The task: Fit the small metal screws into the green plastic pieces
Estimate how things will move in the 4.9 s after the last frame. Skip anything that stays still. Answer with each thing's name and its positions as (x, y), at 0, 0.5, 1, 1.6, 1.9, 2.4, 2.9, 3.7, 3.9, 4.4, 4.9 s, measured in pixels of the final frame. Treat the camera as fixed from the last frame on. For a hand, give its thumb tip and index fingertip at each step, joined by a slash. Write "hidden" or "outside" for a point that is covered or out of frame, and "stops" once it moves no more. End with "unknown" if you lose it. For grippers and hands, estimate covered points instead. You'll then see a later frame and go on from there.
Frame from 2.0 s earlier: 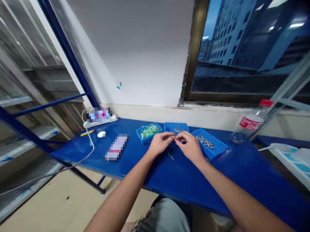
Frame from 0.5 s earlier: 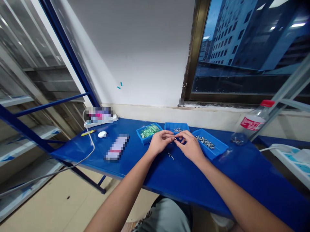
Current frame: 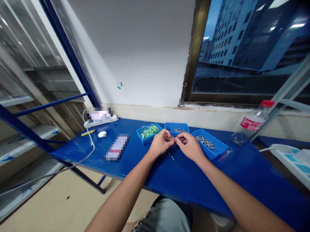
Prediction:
left hand: (174, 143)/(169, 138) (176, 137)/(174, 134) (173, 134)/(174, 134) (173, 139)/(173, 136) (175, 141)/(174, 138) (175, 136)/(173, 132) (177, 148)/(179, 142) (172, 142)/(176, 141) (173, 142)/(176, 141) (174, 140)/(176, 137) (174, 139)/(176, 136)
right hand: (177, 138)/(177, 140) (177, 138)/(174, 141) (178, 136)/(175, 136) (178, 136)/(176, 133) (178, 137)/(175, 137) (178, 138)/(176, 140) (180, 132)/(179, 139) (180, 145)/(174, 145) (180, 144)/(175, 145) (180, 139)/(178, 134) (177, 141)/(176, 137)

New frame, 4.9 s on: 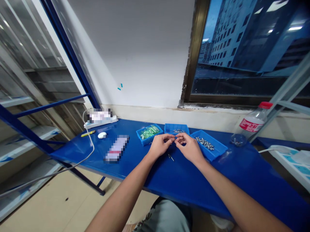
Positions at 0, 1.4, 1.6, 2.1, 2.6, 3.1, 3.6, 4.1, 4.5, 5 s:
small metal screw: hidden hidden hidden hidden hidden (175, 137) (174, 137) (175, 137) (175, 140) (178, 132)
left hand: (174, 140)/(176, 137) (175, 138)/(172, 129) (175, 138)/(172, 129) (172, 142)/(176, 140) (171, 141)/(175, 140) (174, 138)/(177, 137) (175, 139)/(171, 138) (176, 138)/(169, 136) (177, 140)/(173, 132) (170, 134)/(170, 131)
right hand: (177, 142)/(176, 138) (176, 139)/(175, 142) (176, 140)/(175, 141) (178, 140)/(178, 144) (180, 147)/(174, 145) (179, 140)/(176, 139) (178, 139)/(175, 139) (178, 138)/(176, 140) (176, 142)/(175, 142) (177, 133)/(176, 139)

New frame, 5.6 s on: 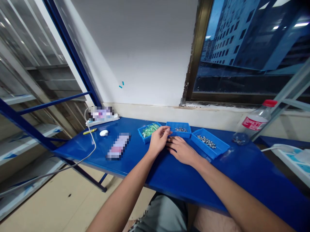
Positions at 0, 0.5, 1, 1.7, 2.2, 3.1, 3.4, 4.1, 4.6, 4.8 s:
left hand: (170, 130)/(171, 128) (172, 131)/(172, 130) (179, 138)/(178, 137) (173, 141)/(175, 135) (177, 137)/(177, 139) (177, 140)/(174, 136) (177, 139)/(176, 135) (165, 128)/(165, 124) (174, 134)/(176, 129) (174, 136)/(177, 132)
right hand: (169, 149)/(163, 146) (177, 142)/(172, 143) (180, 138)/(176, 134) (176, 139)/(175, 137) (178, 139)/(177, 138) (178, 140)/(176, 138) (179, 138)/(177, 137) (183, 141)/(177, 139) (182, 144)/(179, 145) (183, 140)/(178, 135)

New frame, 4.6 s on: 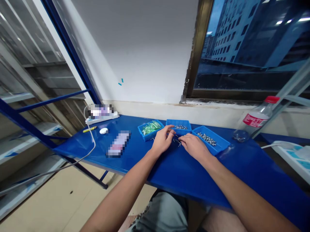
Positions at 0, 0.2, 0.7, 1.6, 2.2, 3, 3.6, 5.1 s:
left hand: (174, 131)/(176, 127) (174, 133)/(177, 130) (182, 138)/(182, 138) (180, 137)/(180, 137) (176, 139)/(178, 135) (175, 133)/(176, 132) (174, 133)/(175, 131) (177, 136)/(175, 132)
right hand: (182, 141)/(178, 142) (183, 138)/(178, 133) (182, 138)/(180, 137) (182, 138)/(179, 136) (181, 139)/(178, 137) (177, 145)/(177, 144) (179, 140)/(175, 140) (181, 136)/(179, 137)

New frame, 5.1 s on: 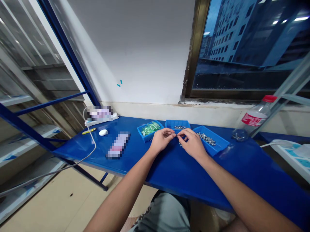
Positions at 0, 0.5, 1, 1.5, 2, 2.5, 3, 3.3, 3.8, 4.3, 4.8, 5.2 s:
small metal screw: (177, 135) (179, 133) (176, 135) (175, 137) (176, 135) (181, 127) hidden hidden hidden hidden hidden hidden
left hand: (176, 136)/(175, 133) (179, 137)/(177, 131) (176, 137)/(174, 132) (177, 140)/(173, 135) (177, 135)/(172, 128) (179, 145)/(180, 140) (173, 142)/(178, 139) (172, 139)/(176, 137) (172, 136)/(175, 131) (177, 139)/(180, 133) (174, 136)/(176, 133) (175, 137)/(178, 135)
right hand: (180, 136)/(178, 137) (180, 138)/(178, 133) (179, 139)/(176, 136) (177, 136)/(177, 137) (177, 137)/(176, 138) (182, 130)/(180, 133) (178, 136)/(179, 139) (178, 143)/(175, 144) (181, 137)/(176, 135) (180, 134)/(181, 131) (179, 137)/(177, 136) (179, 138)/(177, 137)

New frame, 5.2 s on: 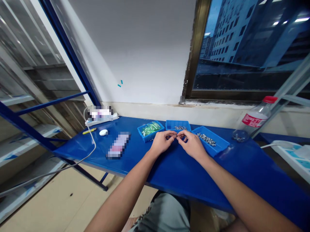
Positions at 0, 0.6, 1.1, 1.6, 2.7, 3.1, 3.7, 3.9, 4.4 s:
small metal screw: (177, 136) (176, 136) (175, 138) (177, 134) (184, 126) hidden hidden hidden hidden
left hand: (175, 137)/(178, 135) (178, 137)/(177, 133) (175, 142)/(173, 139) (176, 133)/(171, 129) (180, 146)/(185, 146) (178, 144)/(180, 145) (176, 137)/(178, 134) (176, 138)/(179, 132) (178, 136)/(178, 132)
right hand: (179, 138)/(177, 137) (179, 139)/(177, 138) (178, 139)/(176, 139) (179, 136)/(179, 139) (182, 130)/(181, 132) (181, 130)/(182, 136) (178, 135)/(179, 134) (178, 134)/(180, 133) (179, 137)/(179, 135)

